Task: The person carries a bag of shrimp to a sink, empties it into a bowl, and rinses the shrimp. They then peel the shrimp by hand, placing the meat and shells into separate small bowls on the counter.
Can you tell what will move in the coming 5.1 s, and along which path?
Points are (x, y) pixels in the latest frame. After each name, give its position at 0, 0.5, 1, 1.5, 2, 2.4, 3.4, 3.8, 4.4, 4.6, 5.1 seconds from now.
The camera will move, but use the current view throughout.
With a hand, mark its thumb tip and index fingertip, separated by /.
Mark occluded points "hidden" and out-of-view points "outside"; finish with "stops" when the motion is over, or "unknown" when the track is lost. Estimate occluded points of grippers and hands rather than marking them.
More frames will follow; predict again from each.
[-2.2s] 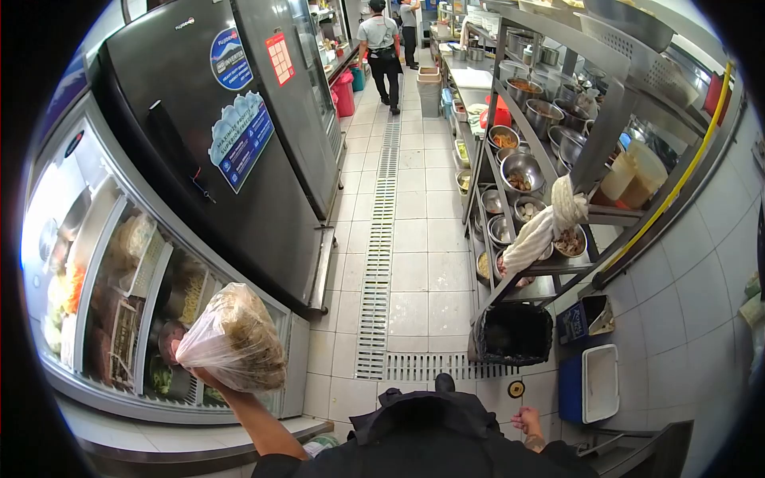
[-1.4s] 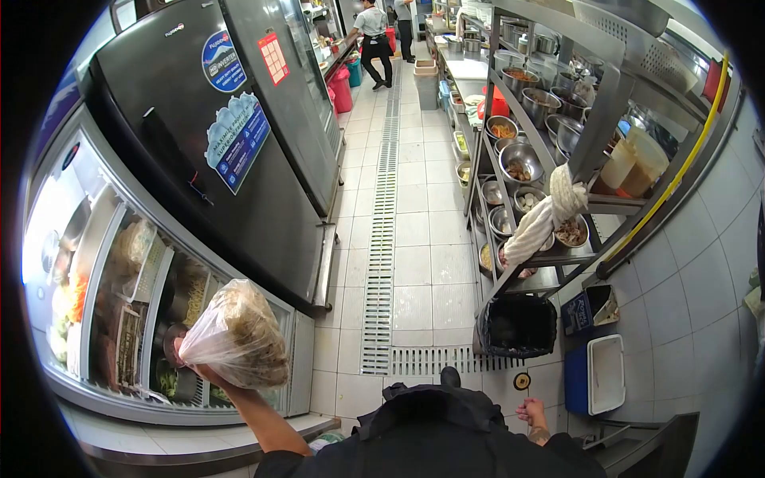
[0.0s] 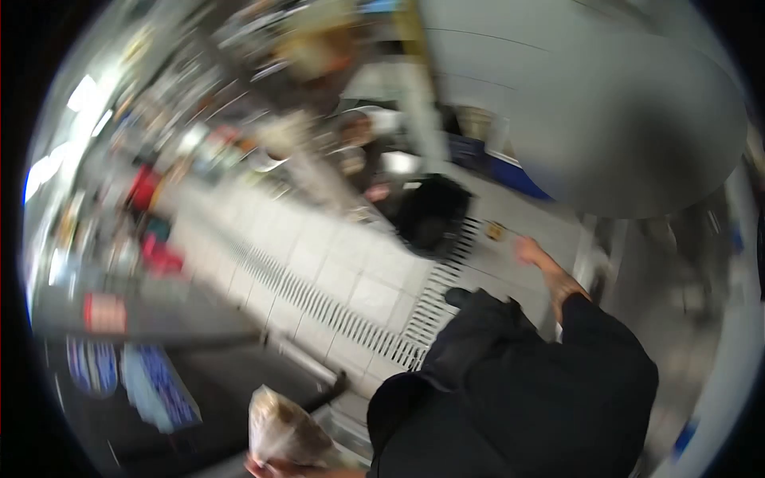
clear plastic bag of food: (285, 431) (358, 289) (552, 116) (663, 186) (655, 213) (619, 189) (621, 180) stops
large steel bowl of shrimp: hidden (654, 236) (654, 236) (654, 236) (654, 236) (654, 236) (648, 239) (640, 226) (659, 205) stops
left hand: (249, 448)/(260, 453) (341, 283)/(333, 295) (574, 99)/(571, 98) (674, 178)/(674, 172) (667, 200)/(669, 195) (632, 177)/(631, 176) (666, 225)/(660, 227) (658, 211)/(652, 215) (674, 189)/(665, 189) stops
right hand: (513, 249)/(510, 248) (594, 286)/(594, 280) (644, 238)/(645, 234) (664, 242)/(668, 242) (646, 245)/(646, 248) (654, 238)/(655, 240) (638, 261)/(635, 266) (632, 252)/(628, 258) (659, 233)/(655, 234) (664, 230)/(659, 231) (667, 230)/(664, 230)

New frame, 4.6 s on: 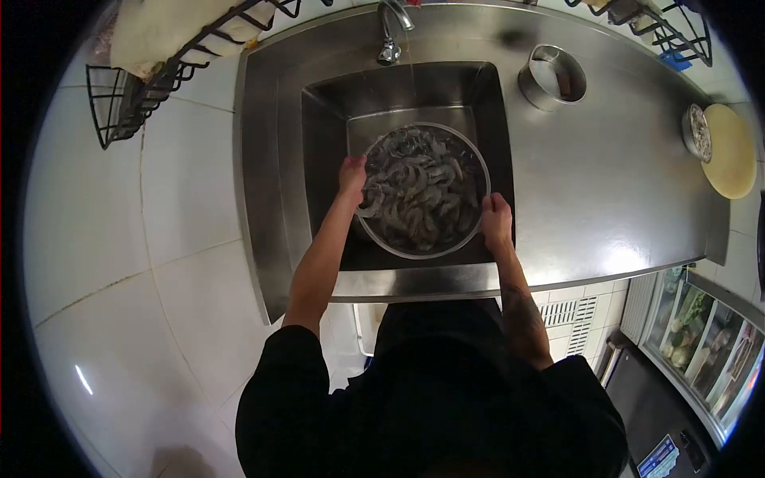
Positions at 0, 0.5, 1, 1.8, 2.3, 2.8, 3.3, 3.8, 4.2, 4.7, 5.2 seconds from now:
clear plastic bag of food: (363, 216) (363, 216) (363, 216) (363, 216) (363, 216) (363, 216) (363, 216) (368, 218) (373, 220) (373, 214) (388, 190)
large steel bowl of shrimp: (422, 190) (434, 196) (433, 198) (495, 199) (566, 211) (577, 217) stops
raw grey shrimp: hidden hidden hidden hidden (402, 191) (402, 191) (450, 182) (555, 170) hidden hidden hidden
left hand: (364, 151)/(361, 157) (376, 158)/(374, 162) (374, 159)/(374, 161) (437, 131)/(433, 140) (545, 152)/(535, 156) (389, 182)/(384, 182) (409, 191)/(403, 191) (533, 175)/(531, 155) (374, 208)/(360, 193) (370, 203)/(361, 198) (370, 175)/(377, 177)
right hand: (486, 195)/(486, 201) (499, 202)/(500, 210) (499, 206)/(501, 213) (564, 227)/(560, 236) (613, 246)/(607, 246) (616, 271)/(614, 270) (535, 378)/(535, 380) (538, 336)/(534, 336) (542, 337)/(539, 337) (536, 362)/(534, 362) (534, 346)/(531, 345)

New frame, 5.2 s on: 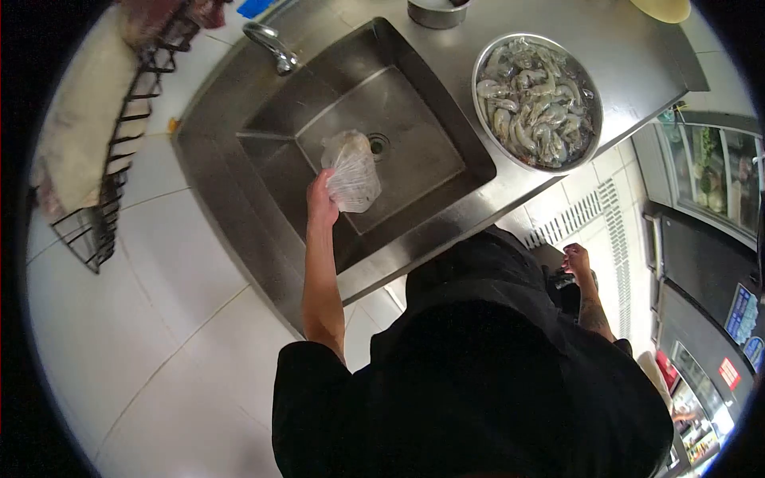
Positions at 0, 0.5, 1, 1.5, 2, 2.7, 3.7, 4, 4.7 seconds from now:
clear plastic bag of food: (350, 171) (314, 131) (381, 152) hidden hidden (412, 192) (437, 42) (428, 36) (521, 37)
left hand: (325, 167)/(333, 165) (293, 111)/(292, 112) (389, 145)/(384, 150) (456, 172)/(447, 185) (457, 170)/(445, 175) (438, 183)/(426, 202) (478, 10)/(464, 14) (469, 14)/(464, 13) (594, 34)/(595, 20)
right hand: (567, 247)/(563, 247) (564, 240)/(560, 239) (564, 304)/(561, 302) (583, 296)/(580, 295) (617, 268)/(613, 267) (623, 145)/(612, 146) (625, 137)/(619, 138) (642, 224)/(638, 222) (583, 285)/(580, 287)

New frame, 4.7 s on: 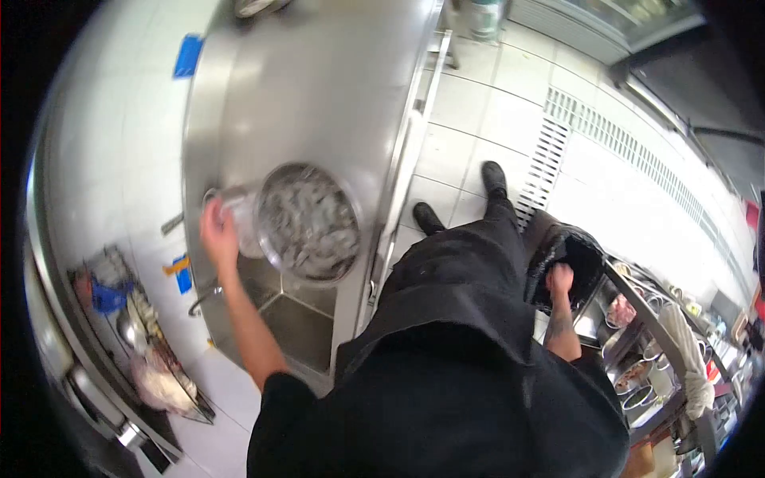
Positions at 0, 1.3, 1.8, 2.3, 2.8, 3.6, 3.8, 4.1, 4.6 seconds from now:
small steel bowl: hidden hidden (492, 99) (358, 119) (344, 114) stops
raw grey shrimp: hidden hidden hidden (298, 228) (294, 250) (317, 240) (318, 243) (318, 255) (317, 266)
left hand: (226, 209)/(216, 197) (462, 383)/(463, 380) (298, 240)/(291, 232) (303, 230)/(296, 221) (288, 247)/(290, 247) (313, 238)/(305, 236) (317, 246)/(311, 244) (316, 259)/(308, 259) (314, 271)/(308, 270)
right hand: (554, 262)/(552, 266) (395, 151)/(397, 154) (510, 100)/(510, 107) (361, 119)/(348, 122) (279, 230)/(268, 230) (445, 157)/(445, 157) (392, 175)/(389, 172) (383, 194)/(382, 187) (378, 172)/(375, 171)

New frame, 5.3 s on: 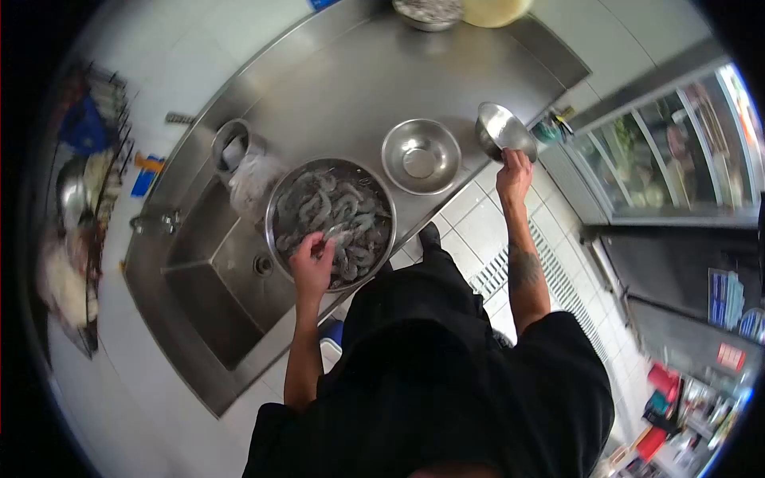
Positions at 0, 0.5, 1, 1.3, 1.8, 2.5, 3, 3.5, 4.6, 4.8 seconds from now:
small steel bowl: (506, 133) (479, 135) stops
raw grey shrimp: (333, 235) (330, 234) (326, 208) (343, 177) (386, 161) (376, 168) (410, 148) (388, 156) (403, 152) (401, 168)
left hand: (330, 238)/(322, 232) (329, 236)/(322, 235) (321, 211)/(311, 208) (337, 181)/(328, 175) (379, 154)/(374, 147) (363, 157)/(370, 158) (407, 151)/(403, 147) (382, 157)/(380, 156) (400, 157)/(397, 150) (395, 166)/(397, 164)
right hand: (509, 159)/(506, 149) (409, 183)/(400, 170) (339, 218)/(338, 213) (350, 193)/(355, 191) (388, 159)/(388, 169) (396, 168)/(380, 146) (424, 143)/(427, 142) (441, 114)/(443, 124) (409, 149)/(404, 147) (418, 163)/(415, 163)

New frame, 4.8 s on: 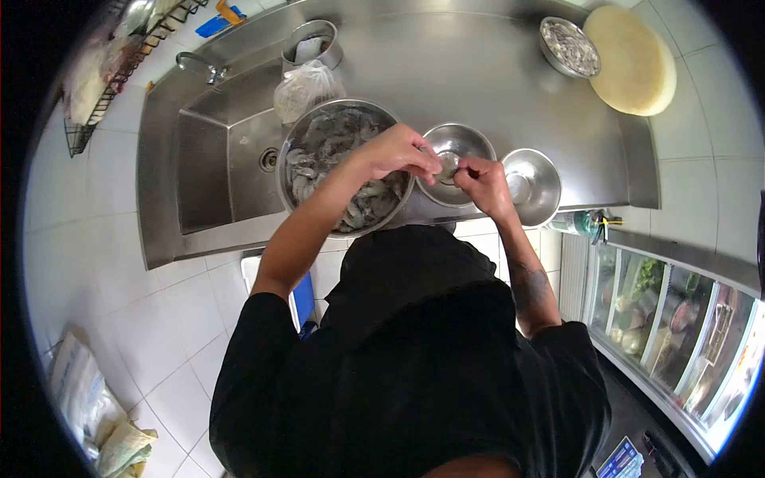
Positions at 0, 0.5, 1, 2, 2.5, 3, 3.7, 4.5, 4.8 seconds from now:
left hand: (436, 163)/(439, 161) (445, 160)/(450, 152) (440, 156)/(439, 155) (458, 179)/(451, 174) (472, 202)/(464, 204) (440, 197)/(426, 197) (458, 212)/(449, 211) (456, 207)/(441, 206) (461, 219)/(447, 217)
right hand: (458, 173)/(456, 171) (454, 155)/(451, 152) (458, 162)/(457, 161) (466, 166)/(465, 169) (448, 177)/(445, 173) (439, 198)/(443, 193) (456, 184)/(460, 188) (456, 195)/(455, 197) (446, 190)/(448, 191)

